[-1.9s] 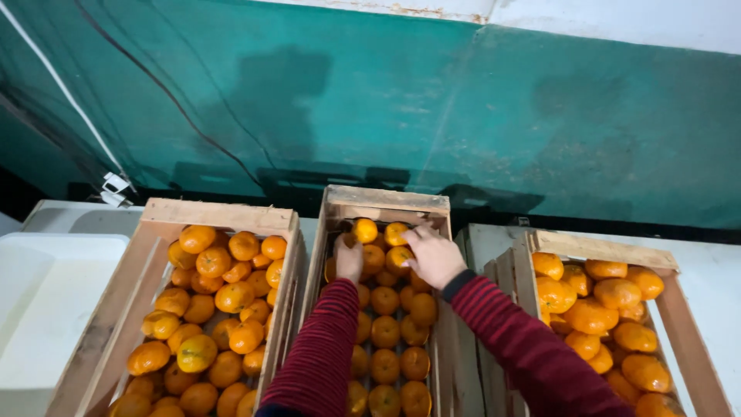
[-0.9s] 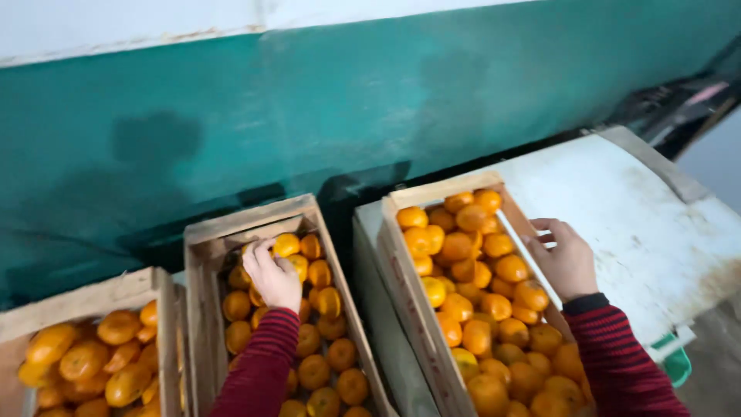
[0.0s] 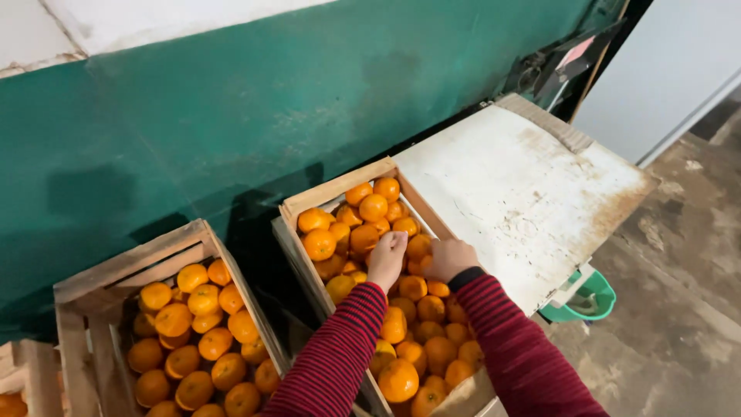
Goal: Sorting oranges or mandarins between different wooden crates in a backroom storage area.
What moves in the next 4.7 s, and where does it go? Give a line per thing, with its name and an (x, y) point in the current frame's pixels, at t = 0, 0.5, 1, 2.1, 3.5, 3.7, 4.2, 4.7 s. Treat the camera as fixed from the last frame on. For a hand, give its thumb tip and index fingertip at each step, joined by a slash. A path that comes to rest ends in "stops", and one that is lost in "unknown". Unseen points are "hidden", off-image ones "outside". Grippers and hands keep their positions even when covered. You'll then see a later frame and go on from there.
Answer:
orange mandarin: hidden (393, 246) (389, 238) (77, 385) hidden hidden hidden (37, 355)
orange mandarin: hidden hidden hidden (135, 315) (120, 325) (123, 327) (128, 324) (128, 324)
left hand: (405, 234)/(403, 237) (380, 223)/(405, 235) (381, 226)/(394, 227) (92, 416)/(31, 378) (134, 350)/(127, 346) (129, 352)/(110, 339) (143, 344)/(127, 338) (52, 376)/outside
right hand: (428, 253)/(438, 252) (422, 251)/(423, 231) (413, 257)/(420, 233) (115, 358)/(90, 314) (117, 319)/(108, 316) (119, 322)/(103, 318) (160, 336)/(148, 319) (114, 348)/(85, 338)

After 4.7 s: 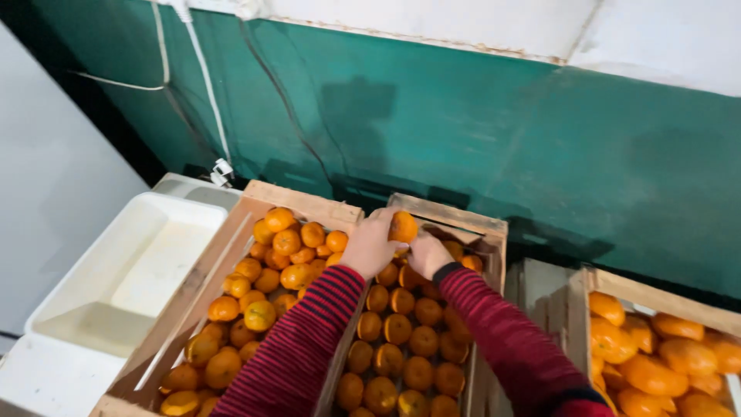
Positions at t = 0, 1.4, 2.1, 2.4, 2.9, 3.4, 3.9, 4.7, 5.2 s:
orange mandarin: (402, 227) hidden hidden hidden (391, 255) stops
orange mandarin: hidden hidden hidden hidden hidden hidden outside (692, 394) (652, 366)
left hand: (404, 246)/(396, 209) (403, 255)/(398, 250) (404, 257)/(401, 253) (434, 261)/(432, 252) outside (663, 414)/(666, 402) (700, 403)/(704, 402) (711, 407)/(687, 376) (643, 340)/(652, 350)
right hand: (408, 253)/(401, 233) (447, 282)/(443, 270) (493, 305)/(488, 285) (624, 351)/(626, 323) outside outside outside outside/(635, 403) outside/(697, 405)

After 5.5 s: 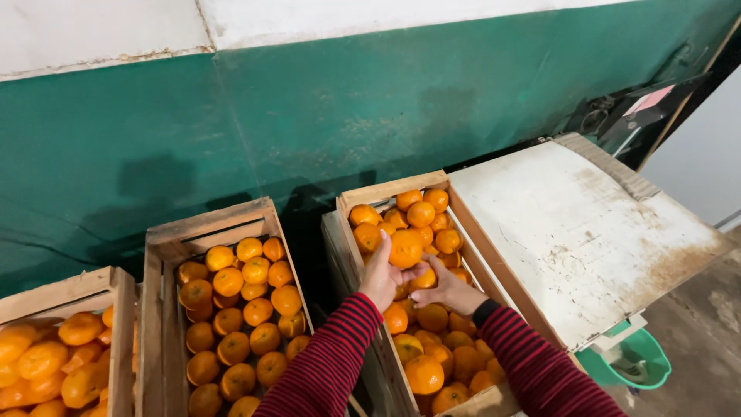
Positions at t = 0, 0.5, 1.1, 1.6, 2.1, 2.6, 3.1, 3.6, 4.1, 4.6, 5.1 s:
orange mandarin: (404, 248) (401, 263) (201, 311) hidden hidden hidden (230, 310) stops
orange mandarin: (421, 276) (440, 275) (230, 294) (240, 299) (241, 303) (250, 300) (258, 297) stops
orange mandarin: hidden hidden hidden hidden hidden hidden hidden (381, 232) (351, 243) (284, 295) (273, 361)
orange mandarin: hidden hidden hidden hidden hidden hidden (413, 216) (415, 215) (403, 225) (339, 252) (294, 297)
left hand: (377, 234)/(404, 237) (389, 250)/(397, 240) (210, 331)/(186, 296) (216, 326)/(211, 299) (216, 319)/(216, 303) (237, 286)/(233, 269) (387, 255)/(379, 231) (374, 238)/(372, 230) (345, 226)/(354, 225) (257, 271)/(287, 266) (257, 304)/(297, 311)
right hand: (417, 292)/(416, 255) (424, 280)/(422, 262) (228, 323)/(211, 276) (242, 288)/(229, 283) (237, 293)/(231, 289) (260, 280)/(257, 255) (425, 242)/(433, 226) (399, 228)/(419, 197) (391, 250)/(401, 203) (346, 269)/(330, 222) (313, 272)/(290, 270)

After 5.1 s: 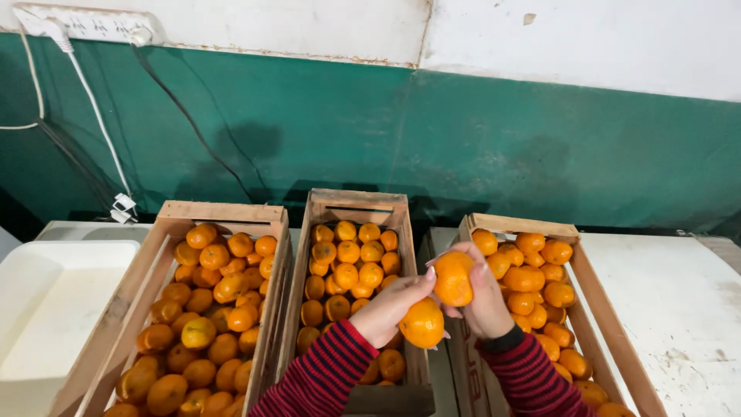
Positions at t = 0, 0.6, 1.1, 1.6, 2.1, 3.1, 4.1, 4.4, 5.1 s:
orange mandarin: (421, 323) (358, 285) (329, 261) hidden hidden hidden hidden hidden (314, 276)
orange mandarin: (454, 278) (389, 255) (363, 256) (362, 263) (357, 262) (376, 299) hidden hidden hidden
left hand: (427, 271)/(449, 291) (362, 237)/(384, 255) (339, 280)/(325, 245) (328, 281)/(329, 271) (328, 269)/(327, 264) (324, 271)/(319, 248) (324, 265)/(321, 249) (325, 263)/(322, 249) (397, 244)/(397, 237)
right hand: (483, 262)/(450, 255) (385, 287)/(381, 233) (362, 273)/(364, 239) (360, 281)/(361, 250) (356, 280)/(357, 252) (387, 307)/(372, 283) (386, 318)/(384, 312) (392, 330)/(386, 311) (489, 260)/(497, 246)

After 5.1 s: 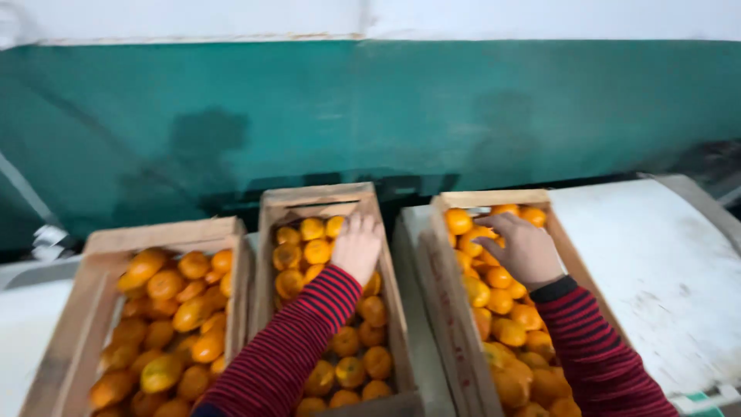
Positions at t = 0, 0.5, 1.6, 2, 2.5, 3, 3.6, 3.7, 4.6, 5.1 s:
orange mandarin: hidden hidden (506, 241) (512, 249) (512, 264) (378, 263) outside outside (145, 377) (447, 290)
yellowish mandarin: hidden hidden (541, 239) (563, 239) (557, 240) (417, 227) (66, 367) (62, 374) outside outside
left hand: (374, 240)/(373, 231) (512, 266)/(510, 248) (502, 222)/(518, 233) (510, 224)/(518, 234) (517, 244)/(521, 247) (371, 236)/(383, 236) outside outside (114, 348)/(156, 336) (430, 269)/(448, 269)
right hand: (475, 243)/(480, 226) (541, 264)/(548, 250) (574, 223)/(549, 215) (606, 224)/(553, 224) (605, 219)/(552, 212) (438, 220)/(398, 210) outside outside (200, 294)/(208, 267) (515, 245)/(514, 235)

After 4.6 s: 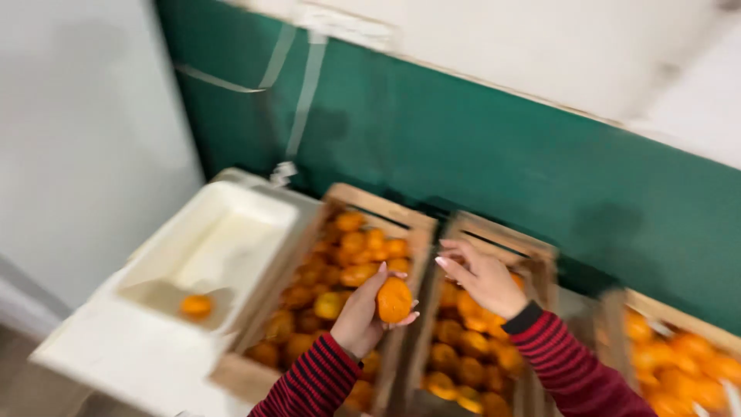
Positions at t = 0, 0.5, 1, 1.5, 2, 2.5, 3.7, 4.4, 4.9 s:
orange mandarin: (394, 300) (638, 383) (657, 381) (664, 372) (567, 302) hidden (512, 328) stops
orange mandarin: hidden (698, 368) (649, 361) (738, 379) (615, 321) (495, 335) (534, 340) stops
orange mandarin: hidden hidden hidden hidden hidden hidden hidden (683, 411) outside
left hand: (378, 268)/(400, 276) (636, 355)/(650, 366) (687, 409)/(660, 363) (677, 406)/(686, 355) (581, 331)/(577, 284) (468, 327)/(472, 315) outside/(735, 395) (650, 402)/(635, 395) outside
right hand: (443, 263)/(445, 247) (740, 388)/(735, 377) (644, 369)/(667, 346) (718, 395)/(740, 359) (601, 341)/(614, 303) (504, 333)/(497, 322) outside outside/(679, 395) outside

